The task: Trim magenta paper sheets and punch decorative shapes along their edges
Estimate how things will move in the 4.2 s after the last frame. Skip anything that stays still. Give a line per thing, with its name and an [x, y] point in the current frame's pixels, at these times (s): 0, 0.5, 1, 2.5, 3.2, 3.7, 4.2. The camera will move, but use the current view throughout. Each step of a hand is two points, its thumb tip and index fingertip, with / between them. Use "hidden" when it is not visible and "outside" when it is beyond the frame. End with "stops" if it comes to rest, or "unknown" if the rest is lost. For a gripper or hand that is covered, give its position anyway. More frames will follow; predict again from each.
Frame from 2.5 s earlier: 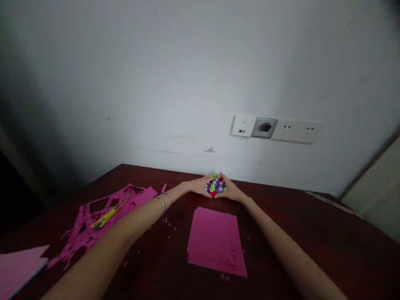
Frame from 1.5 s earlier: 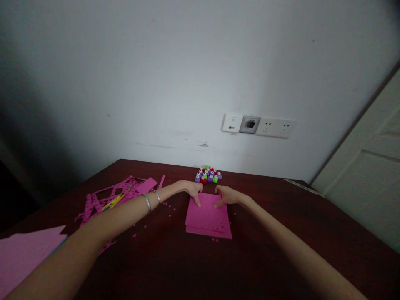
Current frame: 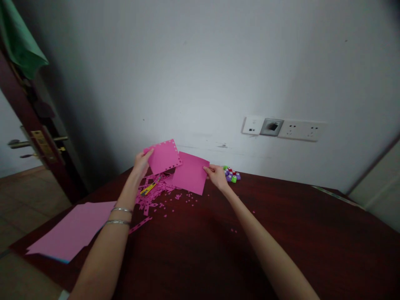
magenta sheet with punched border: [163, 157] [149, 147] [196, 181] [231, 178] [234, 178] [251, 175] [275, 180]
stack of plain magenta sheets: [191, 173] [195, 176] [214, 174] [233, 176] [234, 177] [251, 175] [275, 180]
left hand: [155, 150]/[155, 150] [143, 143]/[143, 142] [197, 169]/[198, 167] [222, 175]/[223, 172] [218, 174]/[219, 169] [288, 268]/[288, 242] [214, 192]/[208, 183]
right hand: [203, 167]/[204, 174] [207, 164]/[208, 169] [224, 170]/[220, 170] [240, 180]/[238, 180] [244, 176]/[244, 175] [264, 174]/[263, 174] [290, 181]/[290, 180]

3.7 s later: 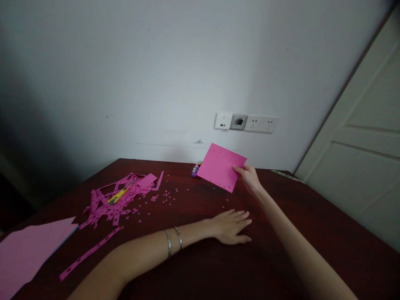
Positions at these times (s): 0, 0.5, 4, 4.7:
magenta sheet with punched border: [222, 167] [241, 170] [202, 207] [202, 207]
stack of plain magenta sheets: [222, 167] [244, 171] [198, 207] [198, 207]
yellow utility knife: [119, 195] [119, 195] hidden [219, 182]
left hand: [253, 243]/[253, 221] [191, 188]/[185, 180] unknown
right hand: [232, 166]/[232, 166] [252, 169]/[253, 168] [218, 191]/[215, 191] [218, 179]/[217, 179]

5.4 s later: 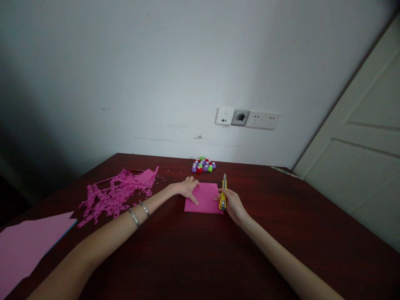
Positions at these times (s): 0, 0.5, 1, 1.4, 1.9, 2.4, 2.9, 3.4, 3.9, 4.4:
magenta sheet with punched border: [204, 198] [203, 199] [208, 226] [213, 249] [211, 251] [211, 250] stops
yellow utility knife: [223, 193] [223, 194] [239, 191] [228, 208] [215, 213] [208, 214] [204, 213] [204, 212] [204, 214] [209, 215]
left hand: [197, 206]/[199, 187] [196, 195]/[197, 188] [197, 207]/[202, 204] [200, 249]/[207, 236] [196, 266]/[207, 243] [197, 269]/[206, 244] [199, 269]/[200, 236] [201, 270]/[196, 232] stops
right hand: [221, 189]/[221, 191] [221, 189]/[220, 191] [233, 188]/[233, 189] [225, 213]/[221, 210] [216, 217]/[211, 214] [209, 216]/[205, 215] [207, 215]/[208, 216] [205, 214]/[206, 215] [207, 215]/[208, 217] [214, 217]/[214, 218]

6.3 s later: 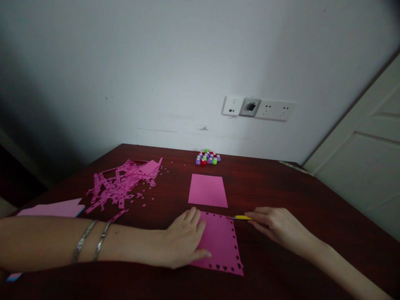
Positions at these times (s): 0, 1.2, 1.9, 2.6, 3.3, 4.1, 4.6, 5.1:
magenta sheet with punched border: [216, 242] [214, 230] [214, 232] [215, 233] [215, 233] [215, 233] [218, 236] [217, 242]
yellow utility knife: [244, 217] [241, 225] [237, 221] [238, 224] [243, 241] hidden hidden [276, 248]
left hand: [209, 257]/[203, 222] [223, 239]/[228, 213] [227, 243]/[228, 212] [228, 246]/[228, 213] [228, 245]/[229, 211] [229, 245]/[231, 209] [233, 242]/[224, 212] [220, 262]/[233, 253]
right hand: [253, 220]/[244, 218] [244, 229]/[235, 224] [242, 232]/[235, 223] [248, 240]/[238, 232] [254, 263]/[243, 247] unknown

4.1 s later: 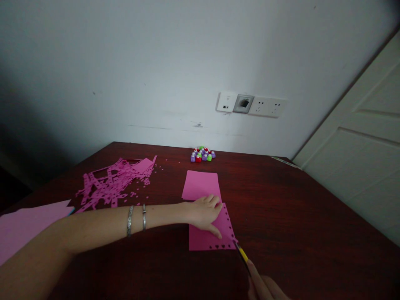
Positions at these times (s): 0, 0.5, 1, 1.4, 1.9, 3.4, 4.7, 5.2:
magenta sheet with punched border: [210, 228] [213, 230] [212, 236] [214, 253] [209, 230] [210, 232] [210, 230] [210, 229]
yellow utility knife: hidden hidden [268, 239] [248, 212] [237, 220] [227, 219] hidden hidden
left hand: [224, 239]/[225, 205] [227, 235]/[219, 208] [215, 256]/[228, 246] [217, 264]/[214, 226] [211, 236]/[212, 208] [215, 240]/[219, 209] [216, 245]/[220, 207] [216, 244]/[219, 209]

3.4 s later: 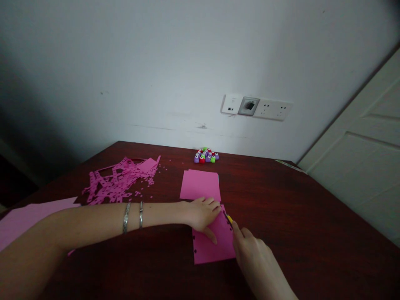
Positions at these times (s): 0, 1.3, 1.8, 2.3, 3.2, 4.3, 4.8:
magenta sheet with punched border: [212, 234] [213, 232] [213, 231] [211, 226] stops
yellow utility knife: [231, 221] hidden hidden [303, 251] [165, 173] hidden hidden
left hand: [219, 242]/[222, 211] [220, 246]/[223, 209] [220, 246]/[223, 211] [249, 231]/[244, 208] [171, 169]/[166, 172] unknown

